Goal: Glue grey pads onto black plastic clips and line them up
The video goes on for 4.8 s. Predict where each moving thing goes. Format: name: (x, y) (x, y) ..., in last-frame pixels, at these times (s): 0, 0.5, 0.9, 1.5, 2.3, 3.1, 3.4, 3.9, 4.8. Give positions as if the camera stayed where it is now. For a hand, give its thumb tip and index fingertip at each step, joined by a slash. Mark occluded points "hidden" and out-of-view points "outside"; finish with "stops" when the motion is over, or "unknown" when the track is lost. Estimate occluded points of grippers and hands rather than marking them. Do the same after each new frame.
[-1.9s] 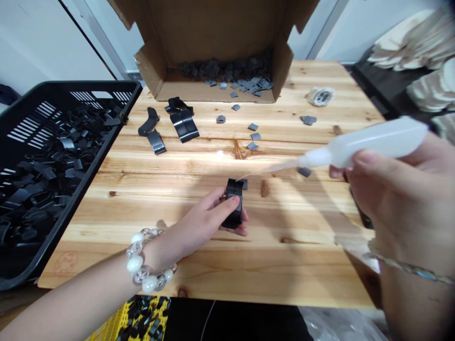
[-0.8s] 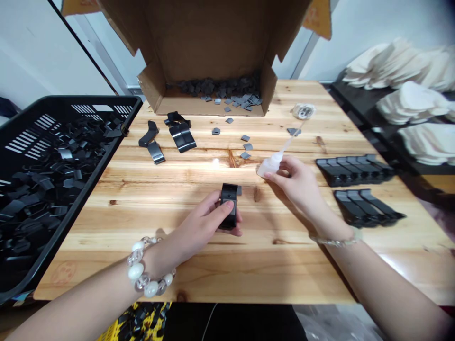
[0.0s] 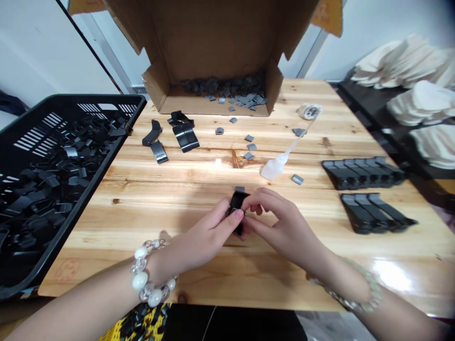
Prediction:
black plastic clip: (237, 208) (238, 211) (241, 216) (242, 218) (242, 219) (243, 220) (244, 220) (244, 220) (252, 183)
small grey pad: (240, 212) (249, 201) (244, 205) (244, 204) (246, 205) (246, 206) (247, 206) (247, 206) hidden
left hand: (243, 211)/(250, 212) (245, 215)/(251, 216) (246, 218)/(255, 211) (247, 220)/(257, 214) (248, 223)/(255, 226) (248, 224)/(255, 224) (248, 225)/(254, 226) (248, 224)/(255, 225) (229, 196)/(238, 191)
right hand: (243, 215)/(242, 214) (254, 202)/(258, 203) (248, 203)/(253, 204) (247, 203)/(253, 202) (245, 206)/(250, 204) (245, 205)/(251, 204) (245, 206)/(251, 204) (246, 206)/(251, 204) (269, 190)/(263, 194)

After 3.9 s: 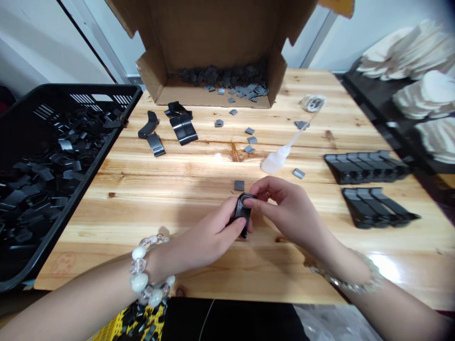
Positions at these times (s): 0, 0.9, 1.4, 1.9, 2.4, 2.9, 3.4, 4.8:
white glue bottle: (275, 160) (275, 160) (275, 160) (275, 160) (275, 160) (275, 160) (275, 161) (368, 165)
black plastic clip: (243, 214) (250, 175) (436, 204) (415, 209) stops
black plastic clip: (156, 144) (156, 144) (156, 144) (156, 144) (152, 142) (178, 190) (238, 202) (235, 211)
left hand: (247, 218)/(254, 220) (228, 190)/(238, 184) (227, 187)/(236, 190) (224, 185)/(233, 191) (227, 236)/(244, 233) (228, 218)/(238, 199) (244, 208)/(244, 224) (239, 214)/(242, 213)
right hand: (245, 200)/(250, 198) (271, 183)/(264, 188) (450, 207)/(451, 227) (425, 180)/(413, 176) (144, 153)/(154, 149) (190, 188)/(183, 185) (275, 172)/(291, 175) (343, 157)/(353, 153)

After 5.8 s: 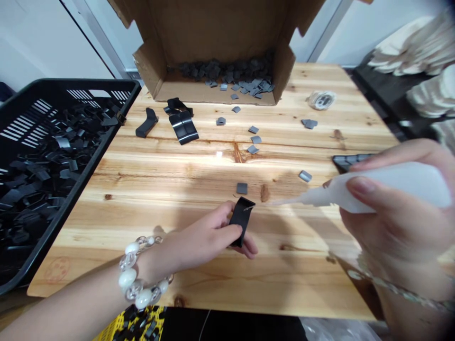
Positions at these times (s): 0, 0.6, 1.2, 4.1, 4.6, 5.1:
white glue bottle: (387, 188) (343, 153) (402, 130) hidden hidden (345, 122)
black plastic clip: (240, 221) (241, 222) (240, 231) (255, 237) (254, 237) (237, 222)
left hand: (245, 226)/(249, 222) (246, 225)/(249, 220) (245, 229)/(248, 222) (262, 240)/(258, 239) (258, 237)/(255, 234) (246, 218)/(247, 213)
right hand: (343, 176)/(364, 170) (354, 138)/(349, 154) outside unknown

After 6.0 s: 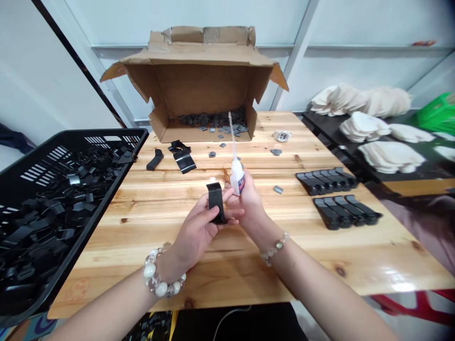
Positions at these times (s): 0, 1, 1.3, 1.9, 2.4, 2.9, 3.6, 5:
black plastic clip: (216, 203) (213, 203) (213, 203) (218, 198) (218, 200) (227, 208) (231, 214) (233, 217)
small grey pad: (233, 202) (233, 202) (231, 203) (234, 209) (234, 212) (237, 205) (235, 209) (238, 211)
left hand: (220, 206)/(228, 189) (223, 207)/(226, 202) (223, 208)/(227, 204) (229, 210)/(227, 208) (231, 215)/(227, 206) (233, 217)/(237, 213) (238, 225)/(242, 218) (238, 227)/(241, 223)

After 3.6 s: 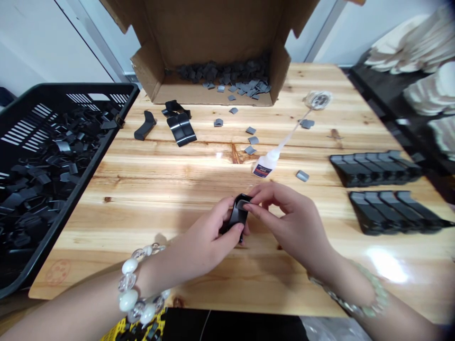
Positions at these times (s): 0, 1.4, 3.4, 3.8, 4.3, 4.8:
black plastic clip: (237, 214) (238, 217) hidden (447, 211) (453, 214) (453, 214)
black plastic clip: (186, 130) (186, 130) (186, 130) (186, 130) (186, 130) (175, 135)
left hand: (245, 224)/(250, 214) (244, 225)/(249, 218) (233, 203)/(235, 201) (233, 200)/(234, 197) (219, 204)/(227, 194) (206, 201)/(216, 193)

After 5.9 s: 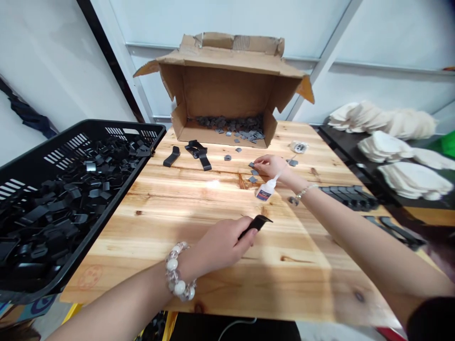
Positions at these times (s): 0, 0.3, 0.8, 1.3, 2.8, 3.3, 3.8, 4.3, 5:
white glue bottle: (267, 189) (267, 189) (267, 189) (267, 189) (267, 189) (267, 189) (267, 189) (267, 188) (315, 176)
black plastic clip: (257, 224) (258, 227) (246, 217) (235, 205) (233, 205) (242, 216) (244, 216) (240, 218) (251, 227)
small grey pad: hidden hidden (296, 164) (251, 217) (249, 218) (253, 216) (248, 220) (241, 213) hidden
left hand: (257, 231)/(253, 242) (258, 234)/(254, 243) (250, 221)/(253, 228) (248, 213)/(243, 205) (248, 214)/(243, 208) (252, 225)/(252, 208) (250, 218)/(255, 210) (249, 215)/(251, 214) (256, 231)/(254, 220)
right hand: (256, 167)/(255, 169) (250, 166)/(253, 165) (294, 166)/(297, 165) (258, 217)/(257, 220) (253, 228)/(254, 214) (258, 215)/(257, 214) (254, 217)/(260, 213) (264, 194)/(267, 191) (322, 168)/(318, 177)

